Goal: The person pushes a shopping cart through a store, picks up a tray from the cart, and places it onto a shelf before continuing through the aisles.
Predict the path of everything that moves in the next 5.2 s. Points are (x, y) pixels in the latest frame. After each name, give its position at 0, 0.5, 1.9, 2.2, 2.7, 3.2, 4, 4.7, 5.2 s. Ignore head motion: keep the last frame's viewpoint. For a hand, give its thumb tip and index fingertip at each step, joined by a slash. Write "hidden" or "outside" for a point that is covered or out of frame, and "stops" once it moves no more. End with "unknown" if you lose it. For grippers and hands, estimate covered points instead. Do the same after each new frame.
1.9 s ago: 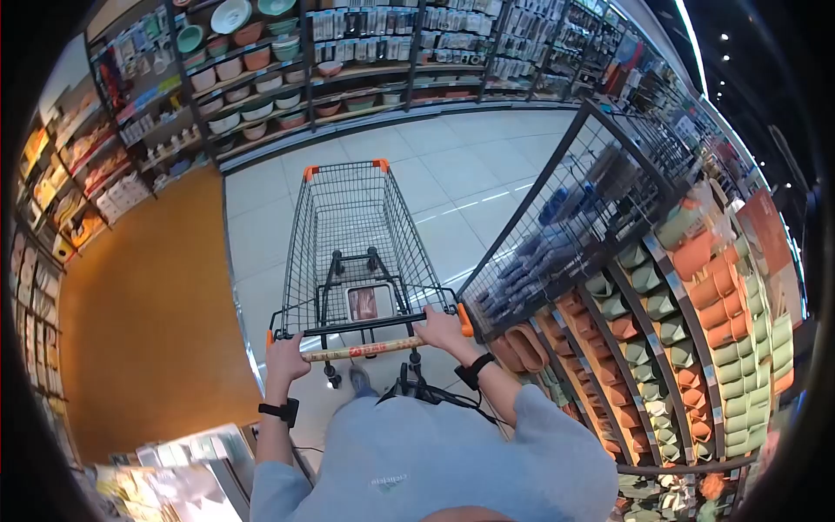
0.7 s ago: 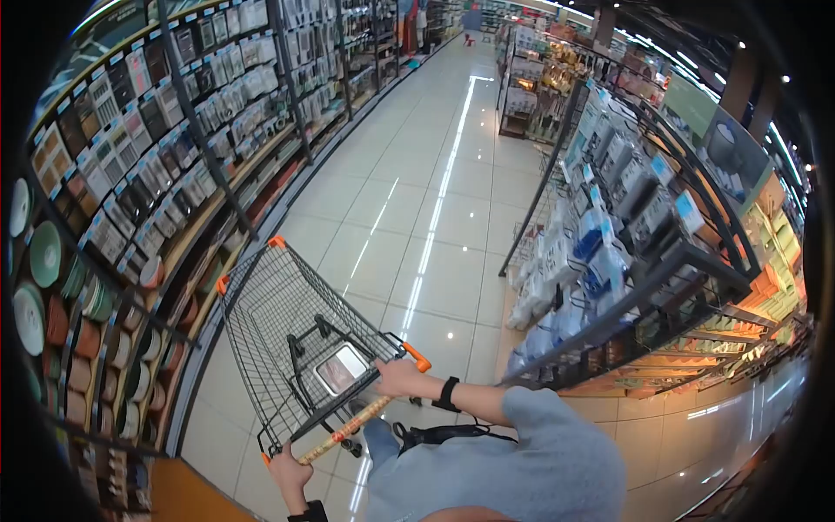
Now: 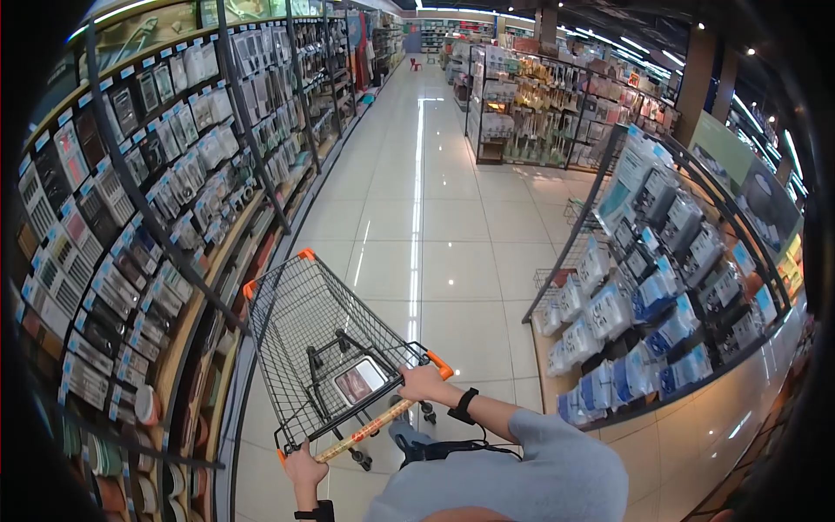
wire shopping cart with orange corners: (335, 354) (327, 251) (359, 138) (367, 128) (371, 112) (375, 101) (368, 93) (368, 90) (375, 113)
metal baking tray with red label: (360, 380) (360, 380) (360, 380) (360, 380) (360, 380) (360, 380) (360, 380) (360, 380) (384, 142)
left hand: (318, 463)/(305, 442) (289, 337)/(286, 322) (326, 173)/(328, 167) (331, 157)/(333, 152) (339, 135)/(341, 132) (347, 122)/(350, 118) (357, 106)/(358, 104) stops
right hand: (404, 389)/(407, 374) (369, 286)/(378, 280) (381, 154)/(386, 156) (383, 142)/(387, 143) (384, 126)/(389, 127) (386, 114)/(391, 116) (391, 104)/(394, 104) (376, 84)/(379, 87) (390, 139)/(391, 138)

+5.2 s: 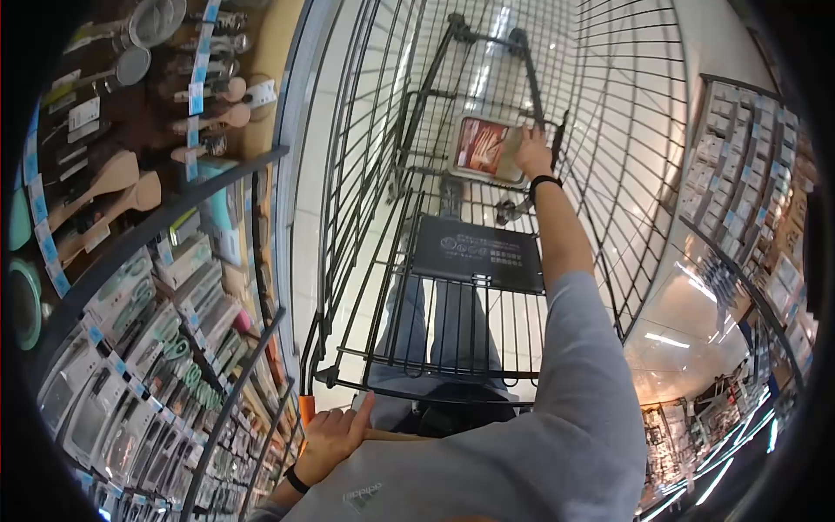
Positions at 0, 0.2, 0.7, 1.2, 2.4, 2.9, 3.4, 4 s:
wire shopping cart with orange corners: (483, 202) (454, 220) (359, 407) (286, 500) (321, 373) (378, 304) (429, 278) (411, 300)
metal baking tray with red label: (491, 149) (490, 150) (522, 133) (524, 508) (298, 334) (299, 258) (304, 270) (287, 280)
left hand: (360, 415)/(369, 392) (357, 418)/(366, 392) (364, 425)/(360, 405) (310, 474)/(293, 476) (304, 349)/(303, 343) (303, 271)/(303, 267) (311, 284)/(308, 274) (296, 294)/(290, 283)
right hand: (519, 148)/(527, 124) (528, 132)/(529, 130) (557, 123)/(563, 117) outside (376, 441)/(392, 430) (366, 456)/(398, 433) (371, 451)/(389, 441) (368, 458)/(399, 443)

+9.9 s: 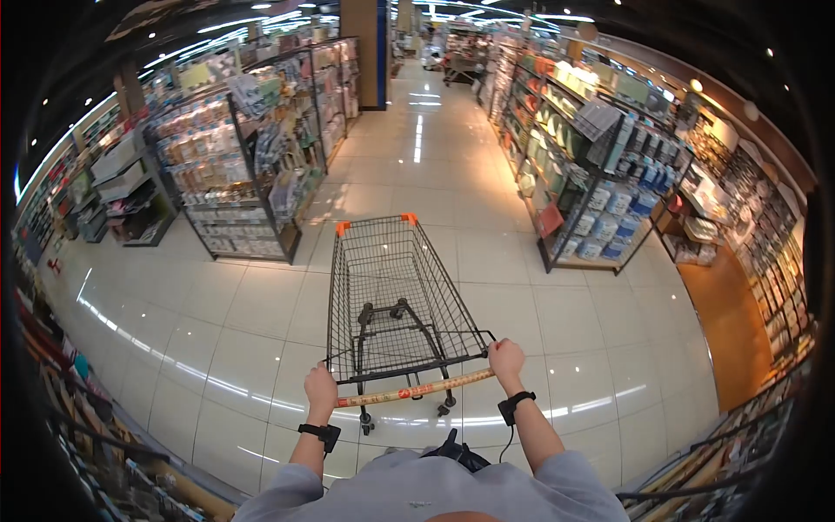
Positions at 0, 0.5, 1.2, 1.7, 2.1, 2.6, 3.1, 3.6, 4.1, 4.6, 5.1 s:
wire shopping cart with orange corners: (394, 307) (425, 275) (476, 250) (508, 242) (538, 241) (582, 252) (625, 270) (659, 287) (687, 291) (706, 293) (719, 285)
left hand: (324, 374)/(323, 372) (352, 331)/(348, 325) (401, 286)/(390, 280) (438, 270)/(428, 261) (469, 258)/(465, 252) (519, 257)/(514, 253) (566, 265)/(563, 261) (605, 272)/(605, 271) (644, 275)/(646, 276) (673, 276)/(673, 277) (690, 272)/(690, 271)
right hand: (496, 343)/(499, 351) (509, 320)/(514, 325) (533, 302)/(541, 301) (555, 302)/(559, 307) (578, 310)/(583, 317) (615, 318)/(616, 322) (650, 324)/(649, 328) (676, 338)/(674, 342) (696, 343)/(695, 348) (713, 337)/(713, 343) (724, 323)/(725, 328)

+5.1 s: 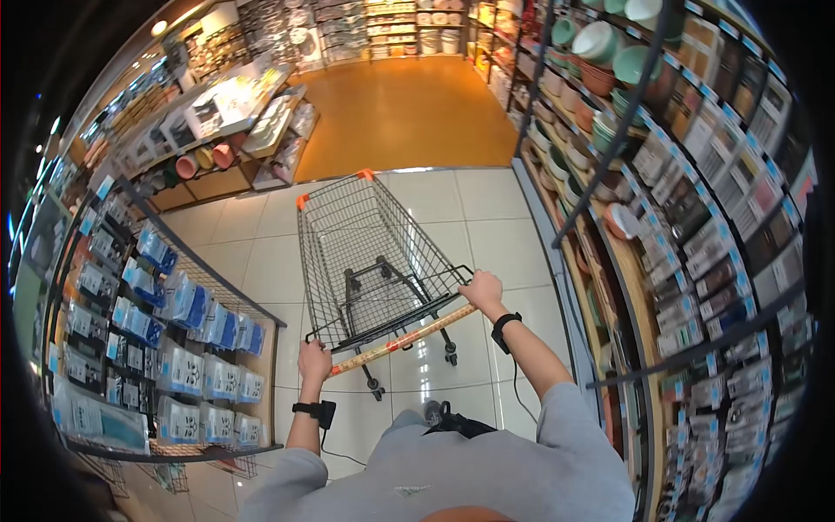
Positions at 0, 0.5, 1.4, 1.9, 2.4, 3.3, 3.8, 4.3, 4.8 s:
wire shopping cart with orange corners: (373, 266) (336, 211) (282, 157) (250, 149) (225, 149) (185, 159) (166, 165) (148, 175) (134, 182)
left hand: (323, 353)/(321, 348) (309, 290)/(306, 286) (274, 213)/(270, 212) (252, 193)/(249, 193) (231, 182)/(228, 184) (191, 185)/(189, 184) (171, 188)/(170, 188) (153, 191)/(152, 191) (139, 197)/(138, 199)
right hand: (464, 289)/(475, 286) (421, 216)/(432, 212) (344, 147)/(351, 143) (306, 132)/(311, 127) (274, 128)/(278, 124) (223, 135)/(225, 132) (197, 141)/(199, 140) (175, 151)/(178, 148) (157, 159)/(161, 156)

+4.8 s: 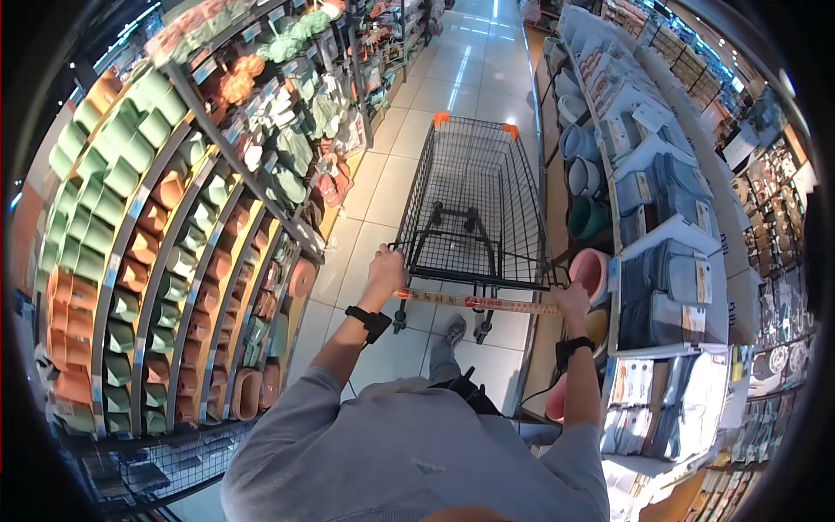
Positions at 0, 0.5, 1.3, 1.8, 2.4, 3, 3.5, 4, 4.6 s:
wire shopping cart with orange corners: (472, 209) (488, 136) (490, 69) (496, 45) (498, 28) (498, 14) (499, 5) outside outside
left hand: (398, 270)/(397, 262) (425, 181)/(423, 175) (448, 95)/(445, 94) (461, 65)/(458, 64) (470, 43)/(467, 43) (474, 24)/(472, 25) (477, 13)/(475, 13) (477, 5)/(476, 6) outside
right hand: (554, 289)/(569, 289) (557, 194)/(568, 198) (547, 108)/(556, 113) (542, 75)/(551, 80) (537, 51)/(544, 55) (534, 34)/(539, 37) (530, 21)/(534, 24) (526, 13)/(530, 15) (521, 7)/(527, 9)

